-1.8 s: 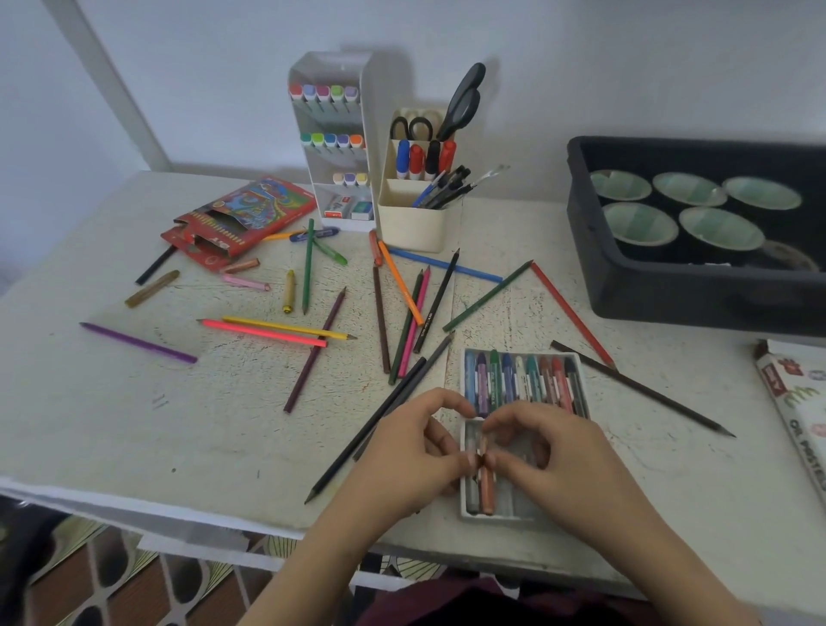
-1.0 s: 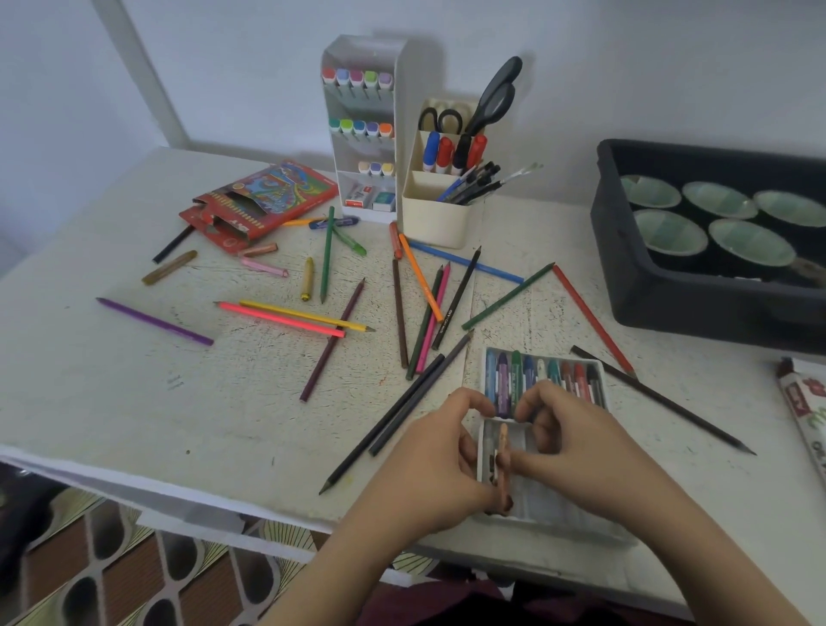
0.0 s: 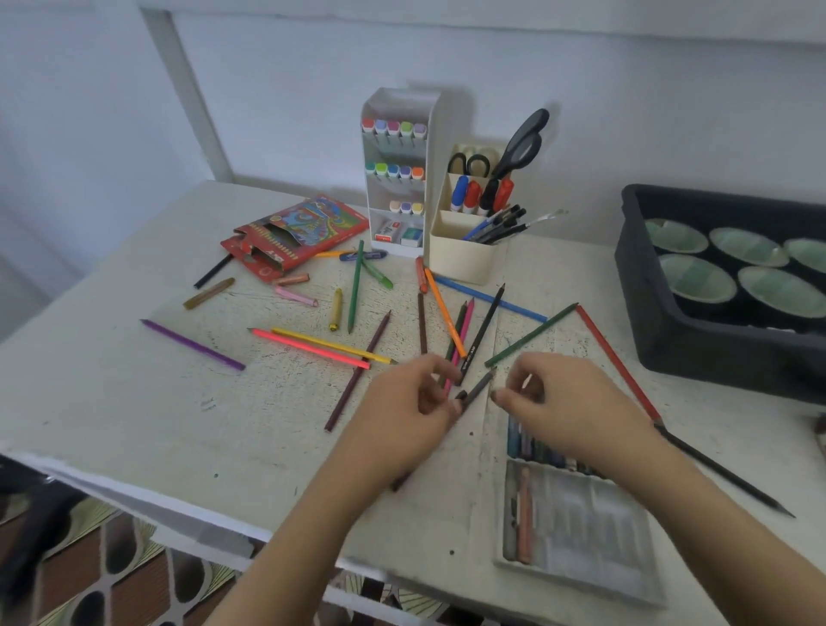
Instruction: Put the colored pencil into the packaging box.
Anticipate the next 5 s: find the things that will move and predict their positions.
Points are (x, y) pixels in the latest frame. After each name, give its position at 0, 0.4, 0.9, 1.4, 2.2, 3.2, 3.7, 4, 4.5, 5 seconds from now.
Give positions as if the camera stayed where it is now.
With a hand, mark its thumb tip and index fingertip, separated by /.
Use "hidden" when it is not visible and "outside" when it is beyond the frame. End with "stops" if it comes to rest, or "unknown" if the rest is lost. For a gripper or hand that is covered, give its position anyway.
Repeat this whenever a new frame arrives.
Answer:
green oil pastel: (377, 274) (377, 274) (379, 271) (367, 242) (544, 465) (546, 518) stops
red-orange oil pastel: (421, 275) (419, 275) (416, 268) (456, 323) (566, 476) (562, 520) stops
left hand: (461, 399)/(467, 377) (357, 289)/(388, 261) (371, 262)/(383, 259) (373, 243)/(372, 236) (543, 455)/(542, 425) (563, 489)/(550, 456) (532, 501)/(547, 459) (526, 481)/(537, 447) (274, 336)/(277, 320) (205, 292)/(206, 288)
right hand: (485, 388)/(502, 394) (427, 273)/(411, 266) (428, 277)/(410, 274) (424, 279)/(421, 273) (552, 431)/(553, 425) (558, 492)/(559, 472) (550, 519)/(555, 483) (548, 529)/(557, 486) (349, 323)/(359, 331) (349, 304)/(354, 313)

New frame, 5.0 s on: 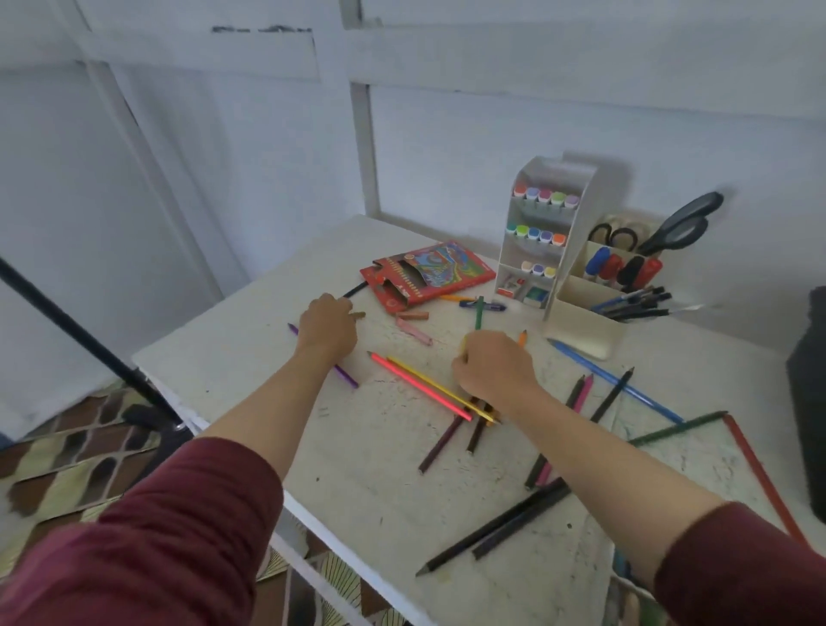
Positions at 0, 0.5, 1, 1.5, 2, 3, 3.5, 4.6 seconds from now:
ochre oil pastel: (343, 320) (358, 313) (524, 394) outside outside outside outside outside
yellow oil pastel: (463, 346) (451, 350) (573, 379) (747, 612) outside outside outside outside
left hand: (344, 314)/(344, 310) (360, 308)/(357, 308) (513, 372)/(526, 363) outside/(704, 621) outside outside outside (527, 492)/(538, 473)
right hand: (466, 353)/(468, 364) (460, 354)/(470, 363) (578, 401)/(577, 411) outside outside outside outside (621, 566)/(656, 593)

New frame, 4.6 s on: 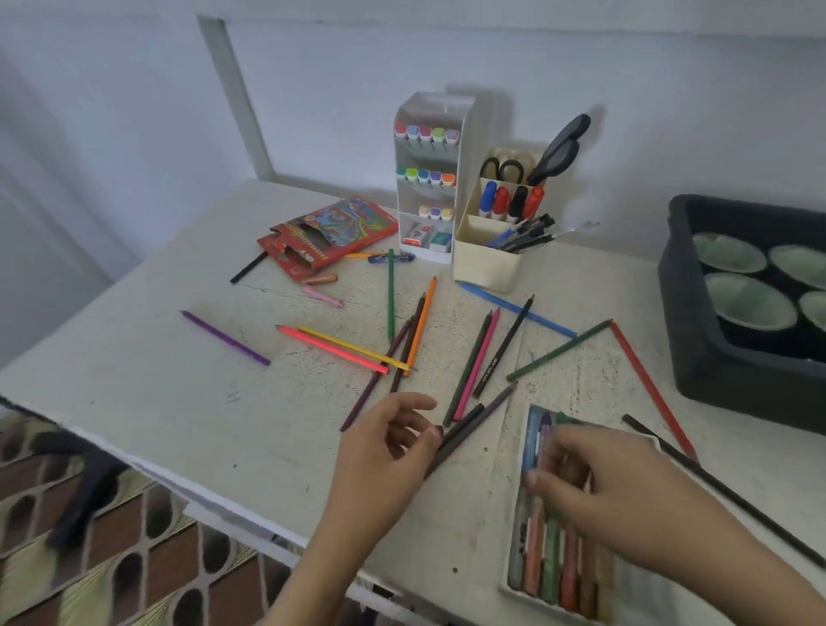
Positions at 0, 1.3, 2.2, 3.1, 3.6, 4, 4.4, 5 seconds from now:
pink oil pastel: (323, 297) (304, 258) (581, 529) (623, 579) (620, 575) stops
blue-violet oil pastel: (391, 258) (364, 237) (645, 530) (655, 577) (642, 574) (638, 567) hidden hidden
left hand: (434, 427)/(440, 408) (313, 257)/(308, 253) (591, 517)/(596, 489) (643, 553)/(648, 517) (621, 542)/(639, 521) (623, 541)/(640, 520) (543, 458)/(552, 435) (263, 334)/(266, 316)
right hand: (512, 472)/(543, 486) (355, 233)/(362, 227) (657, 544)/(651, 535) (637, 599)/(653, 599) (659, 622)/(639, 589) (643, 619)/(629, 609) (568, 487)/(553, 475) (315, 280)/(327, 266)

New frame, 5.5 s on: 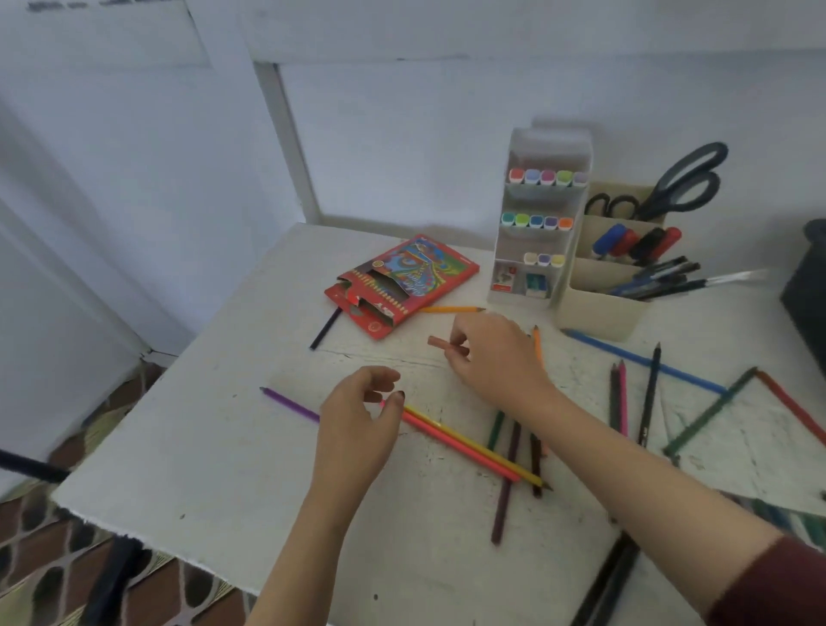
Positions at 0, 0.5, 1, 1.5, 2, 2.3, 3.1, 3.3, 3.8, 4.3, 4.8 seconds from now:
short orange-brown oil pastel: (447, 345) (727, 476) outside outside (803, 618) outside stops
left hand: (395, 390)/(401, 373) outside/(762, 484) outside outside/(819, 540) outside (749, 587)/(730, 530) outside outside outside outside outside
right hand: (447, 339)/(454, 344) (762, 498)/(741, 481) outside outside outside outside outside outside outside outside outside

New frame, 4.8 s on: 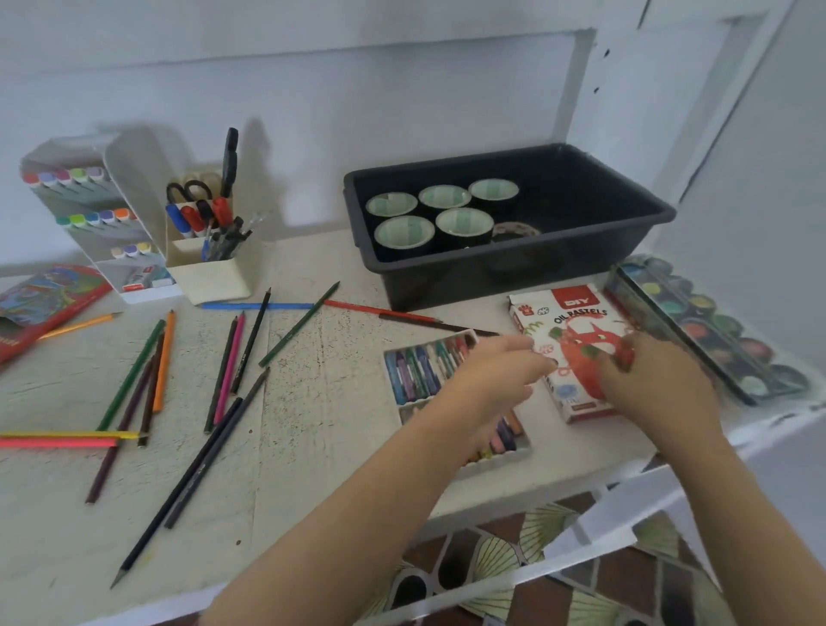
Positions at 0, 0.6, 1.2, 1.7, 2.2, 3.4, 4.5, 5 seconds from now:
white plastic pastel tray: (452, 398) (452, 398) (452, 398) (452, 398) (452, 398) (452, 398) (468, 393) (443, 413)
red and white oil pastels box: (581, 346) (549, 326) (323, 442) (265, 443) (250, 440) (229, 440) (225, 427) (225, 427)
left hand: (551, 365)/(536, 343) (529, 341)/(516, 335) (249, 433)/(268, 416) (199, 406)/(208, 386) (187, 410)/(222, 385) (228, 411)/(248, 378) (282, 480)/(306, 402) (284, 480)/(309, 403)
right hand: (596, 347)/(621, 351) (580, 334)/(597, 325) (387, 381)/(397, 367) (321, 423)/(340, 415) (309, 413)/(329, 398) (287, 441)/(299, 420) (411, 363)/(412, 344) (415, 359)/(432, 345)

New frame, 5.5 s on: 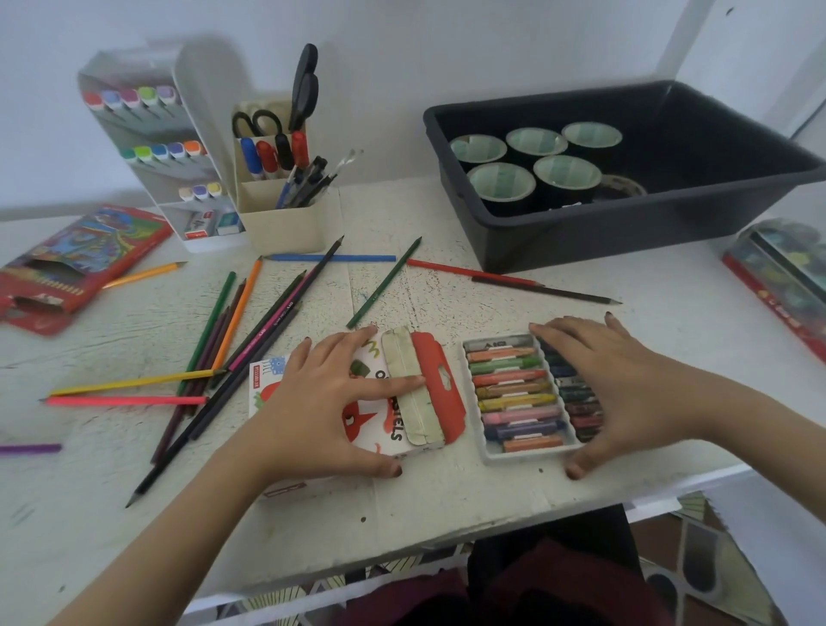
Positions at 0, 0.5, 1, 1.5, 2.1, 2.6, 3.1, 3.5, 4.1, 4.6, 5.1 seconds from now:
white plastic pastel tray: (552, 392) (532, 364) (519, 376) (508, 385) (494, 395) (477, 396) (471, 394) (433, 400) (431, 400) (433, 399) (424, 397)
left hand: (406, 469)/(427, 376) (403, 490)/(427, 396) (405, 490)/(427, 396) (403, 490)/(424, 389) (404, 489)/(423, 386) (404, 498)/(429, 392) (410, 492)/(429, 385) (418, 487)/(435, 379) (420, 486)/(440, 376) (420, 485)/(449, 376) (417, 481)/(449, 371)
right hand: (559, 471)/(527, 319) (518, 424)/(521, 299) (466, 431)/(475, 305) (456, 442)/(453, 314) (461, 471)/(434, 329) (449, 472)/(410, 332) (519, 352)/(521, 298) (491, 354)/(478, 322) (493, 327)/(481, 303) (505, 336)/(487, 310) (504, 357)/(500, 322)

